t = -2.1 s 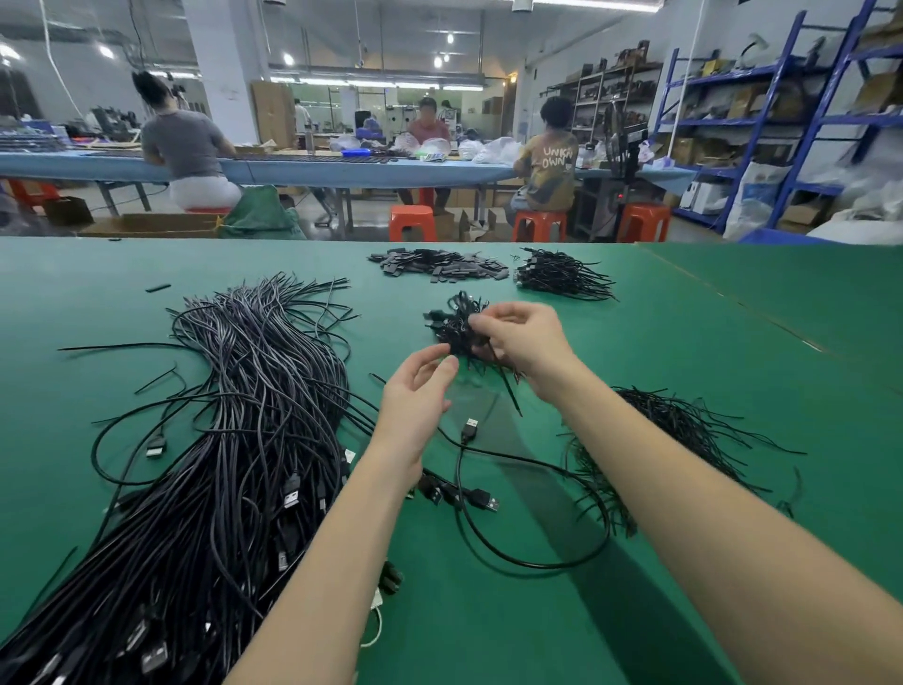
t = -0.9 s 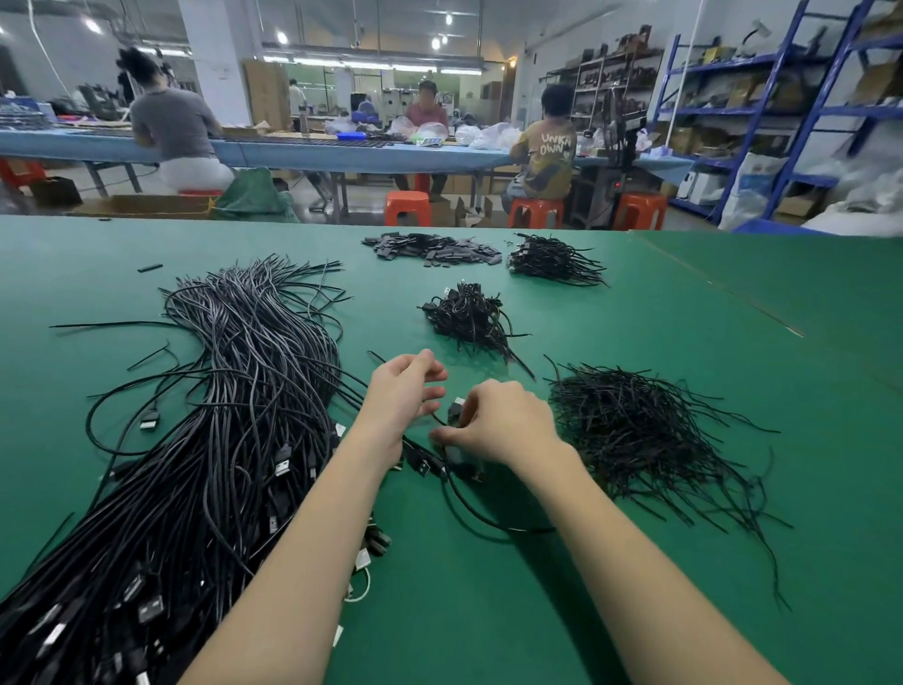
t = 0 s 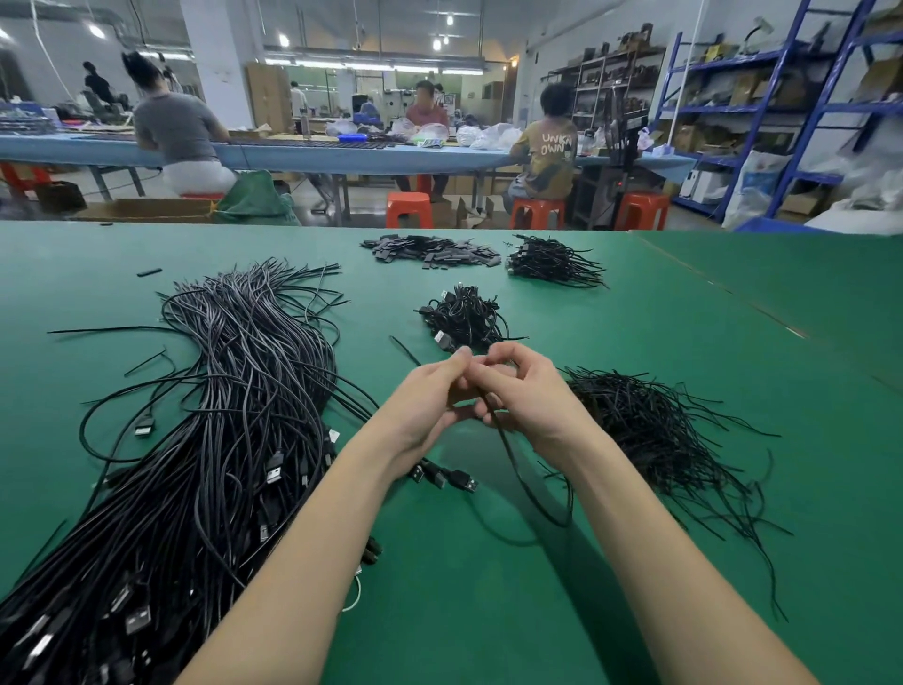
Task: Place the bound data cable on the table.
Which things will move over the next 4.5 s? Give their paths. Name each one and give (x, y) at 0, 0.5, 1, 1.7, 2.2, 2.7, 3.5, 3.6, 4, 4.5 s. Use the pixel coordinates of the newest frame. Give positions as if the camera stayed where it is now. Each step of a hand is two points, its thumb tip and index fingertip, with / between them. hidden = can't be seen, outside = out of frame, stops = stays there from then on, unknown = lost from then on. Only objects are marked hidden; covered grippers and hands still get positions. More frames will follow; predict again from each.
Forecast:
black USB data cable: (516, 466) (472, 409) (451, 382) (472, 406) (439, 358) (439, 379) (439, 356) (442, 357) (463, 366) (474, 377)
left hand: (470, 351)/(503, 372) (420, 314)/(457, 314) (460, 345)/(493, 366) (482, 369)/(506, 415) (423, 325)/(466, 336) (443, 335)/(483, 375) (414, 323)/(462, 323) (421, 322)/(467, 328) (434, 324)/(436, 348) (442, 329)/(462, 365)
right hand: (463, 364)/(480, 362) (490, 445)/(490, 475) (479, 339)/(469, 338) (500, 385)/(511, 365) (465, 377)/(467, 359) (462, 397)/(505, 406) (471, 404)/(460, 411) (469, 404)/(457, 412) (487, 366)/(483, 358) (472, 346)/(467, 343)

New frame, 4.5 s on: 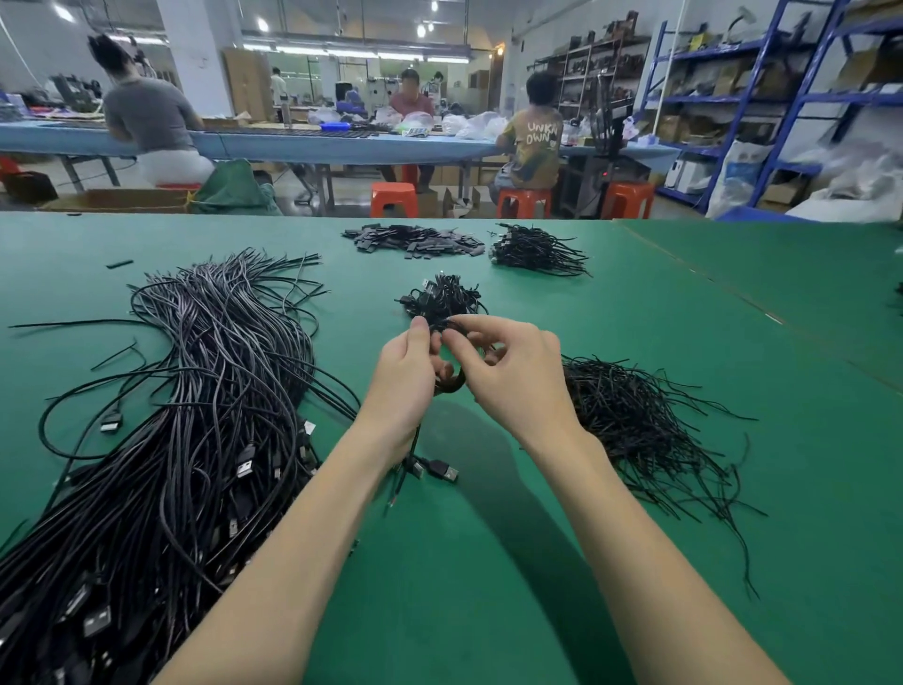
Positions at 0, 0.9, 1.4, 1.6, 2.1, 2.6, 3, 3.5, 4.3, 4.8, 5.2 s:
black USB data cable: (449, 364) (456, 353) (481, 357) (479, 362) (454, 363) (475, 379) (484, 384) (462, 362) (501, 386) (439, 372) (431, 369)
thin black twist tie: hidden hidden hidden hidden (525, 429) (482, 366) (476, 368) (476, 361) (494, 362) (452, 354) (439, 349)
left hand: (418, 316)/(439, 353) (445, 361)/(464, 356) (477, 352)/(482, 372) (461, 348)/(460, 360) (444, 355)/(441, 363) (477, 366)/(473, 377) (483, 367)/(472, 382) (452, 346)/(444, 362) (498, 379)/(482, 386) (453, 361)/(448, 361) (438, 357)/(438, 358)
right hand: (449, 333)/(443, 331) (468, 342)/(448, 352) (469, 325)/(482, 361) (478, 329)/(491, 362) (522, 435)/(530, 431) (491, 358)/(486, 351) (475, 354)/(480, 349) (490, 350)/(489, 363) (492, 366)/(500, 367) (463, 357)/(464, 367) (440, 341)/(447, 347)

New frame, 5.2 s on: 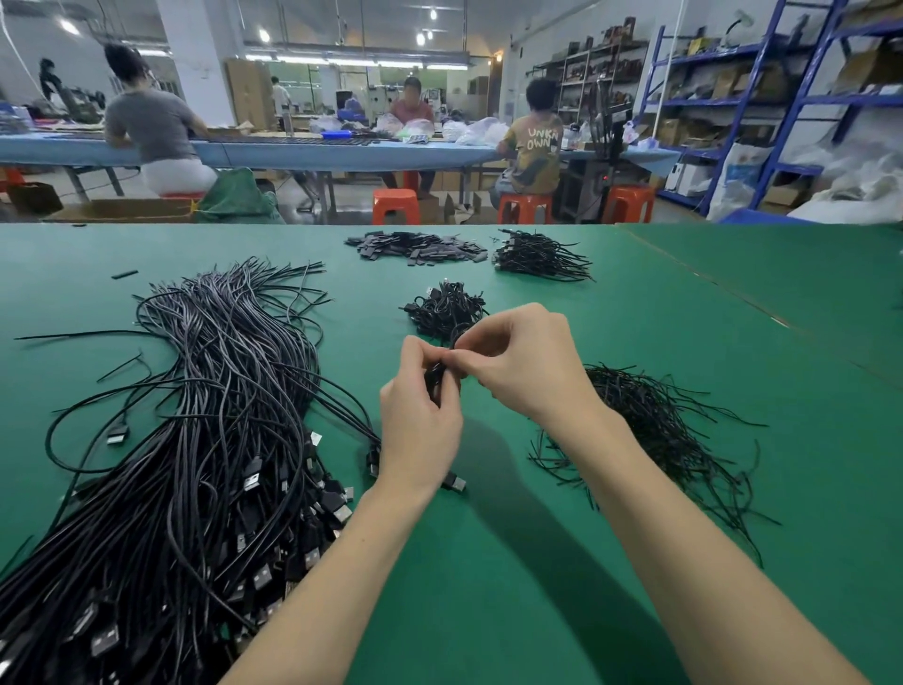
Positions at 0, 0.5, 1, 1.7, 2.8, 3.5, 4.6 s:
black USB data cable: (437, 379) (449, 364) (456, 364) (462, 362) (459, 362) (458, 366) (444, 379)
thin black twist tie: (446, 359) (459, 344) (469, 347) (474, 346) (476, 348) (475, 352) (460, 369)
left hand: (445, 367)/(445, 368) (456, 339)/(448, 330) (463, 347)/(462, 333) (463, 352)/(461, 347) (469, 349)/(458, 348) (466, 352)/(457, 352) (452, 366)/(447, 367)
right hand: (446, 351)/(454, 356) (461, 349)/(468, 354) (488, 340)/(487, 335) (480, 343)/(480, 343) (472, 351)/(474, 361) (477, 352)/(480, 366) (478, 379)/(466, 371)

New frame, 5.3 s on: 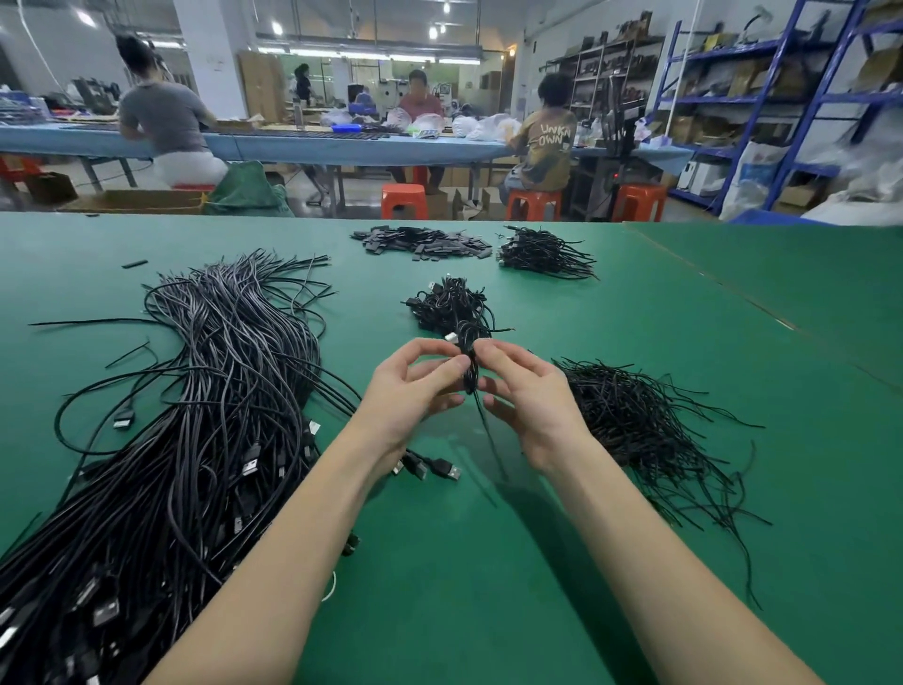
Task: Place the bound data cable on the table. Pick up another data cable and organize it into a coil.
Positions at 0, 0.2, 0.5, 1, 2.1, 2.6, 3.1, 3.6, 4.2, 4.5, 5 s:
black USB data cable: (470, 364) (452, 353) (417, 301) (414, 314) (405, 322) stops
black USB data cable: hidden hidden (398, 446) (398, 446) (473, 374) (497, 366) (494, 393) (619, 471) (481, 441) (455, 375) (440, 350)
thin black twist tie: (470, 362) (452, 354) hidden hidden hidden hidden hidden hidden hidden hidden hidden
left hand: (464, 360)/(461, 352) (447, 351)/(445, 340) (418, 292)/(409, 290) (404, 321)/(418, 314) (463, 338)/(469, 396) (487, 293)/(498, 325) (387, 285)/(410, 296) (450, 288)/(469, 327) (427, 290)/(488, 298) (458, 317)/(512, 362) (415, 298)/(471, 305)
right hand: (476, 347)/(476, 347) (474, 360)/(477, 348) (472, 380)/(469, 383) (464, 394)/(456, 406) (490, 365)/(498, 367) (474, 417)/(454, 392) (505, 393)/(484, 395) (528, 381)/(525, 378) (494, 458)/(482, 460) (532, 356)/(528, 349) (464, 421)/(463, 409)

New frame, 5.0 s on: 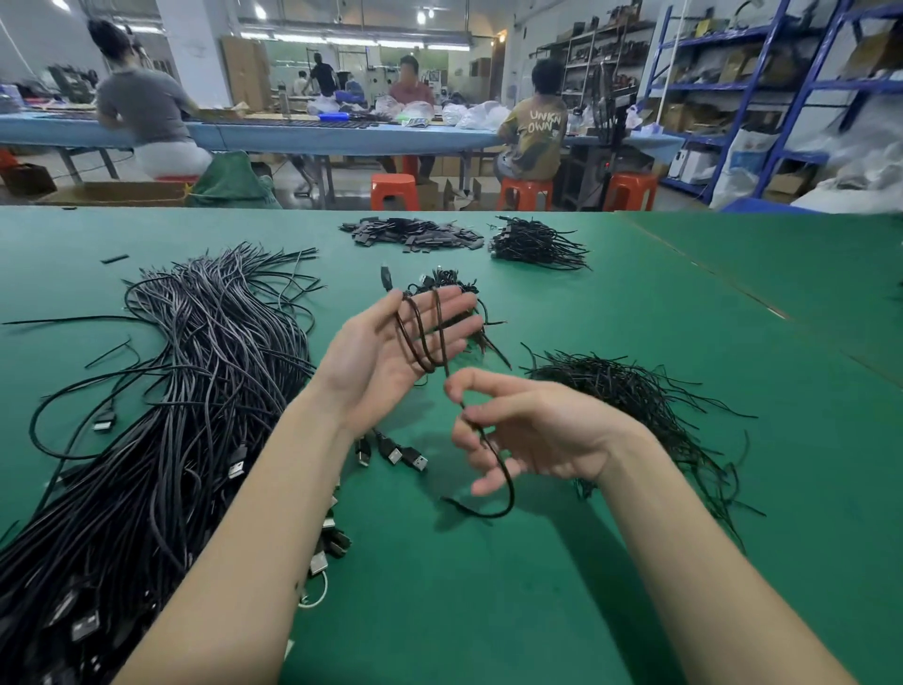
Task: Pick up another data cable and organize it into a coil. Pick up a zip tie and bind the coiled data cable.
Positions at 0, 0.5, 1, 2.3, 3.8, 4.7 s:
black USB data cable: (429, 346) (457, 393) (441, 351) (487, 341) (393, 322) (401, 344)
thin black twist tie: hidden hidden hidden hidden (428, 389) (456, 353)
left hand: (404, 292)/(462, 298) (469, 345)/(491, 403) (429, 304)/(479, 328) (485, 340)/(502, 349) (387, 314)/(379, 326) (401, 327)/(392, 338)
right hand: (455, 418)/(453, 407) (496, 363)/(494, 350) (463, 375)/(445, 378) (497, 330)/(494, 322) (425, 377)/(424, 376) (464, 354)/(461, 366)

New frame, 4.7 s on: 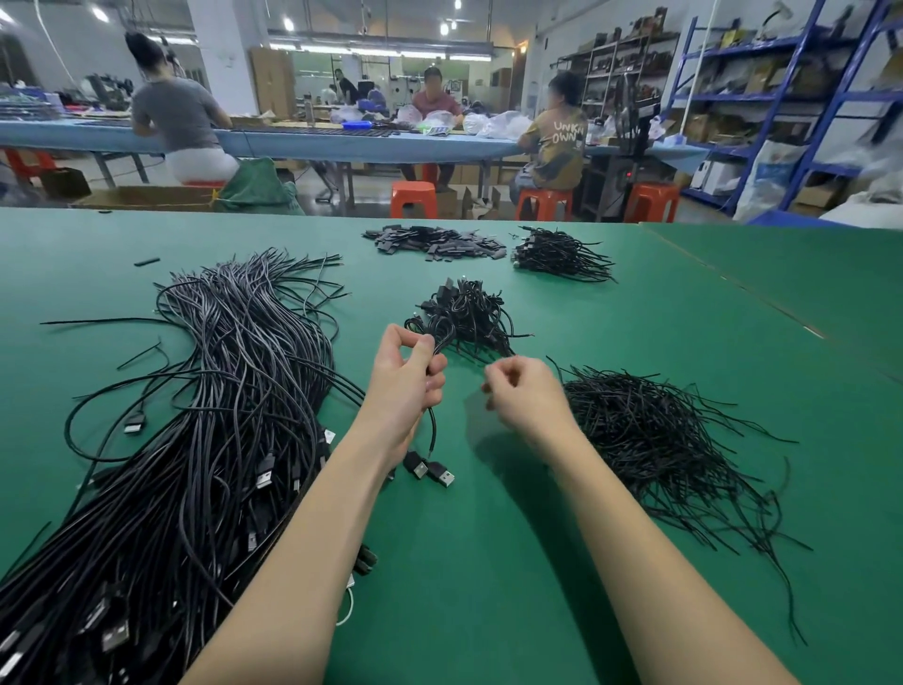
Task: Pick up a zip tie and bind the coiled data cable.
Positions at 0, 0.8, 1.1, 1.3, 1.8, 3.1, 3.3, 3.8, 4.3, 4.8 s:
black USB data cable: (430, 356) (484, 363) (488, 382) (495, 381) (481, 360) (478, 378) (475, 376) (482, 374) (483, 367) (477, 375)
thin black twist tie: (483, 366) (486, 367) (488, 377) (491, 385) (496, 370) (497, 362) (487, 356) (492, 348) (500, 360) (487, 358)
left hand: (429, 338)/(421, 350) (477, 359)/(469, 367) (484, 358)/(476, 375) (487, 366)/(476, 383) (468, 350)/(466, 368) (498, 368)/(492, 367) (491, 363)/(491, 360) (486, 349)/(491, 342) (495, 358)/(480, 343) (485, 355)/(474, 344)
right hand: (492, 367)/(488, 379) (493, 369)/(485, 363) (493, 378)/(491, 377) (492, 386)/(513, 362) (506, 373)/(504, 378) (512, 359)/(505, 364) (490, 345)/(495, 353) (498, 343)/(500, 350) (511, 355)/(508, 353) (495, 358)/(498, 358)

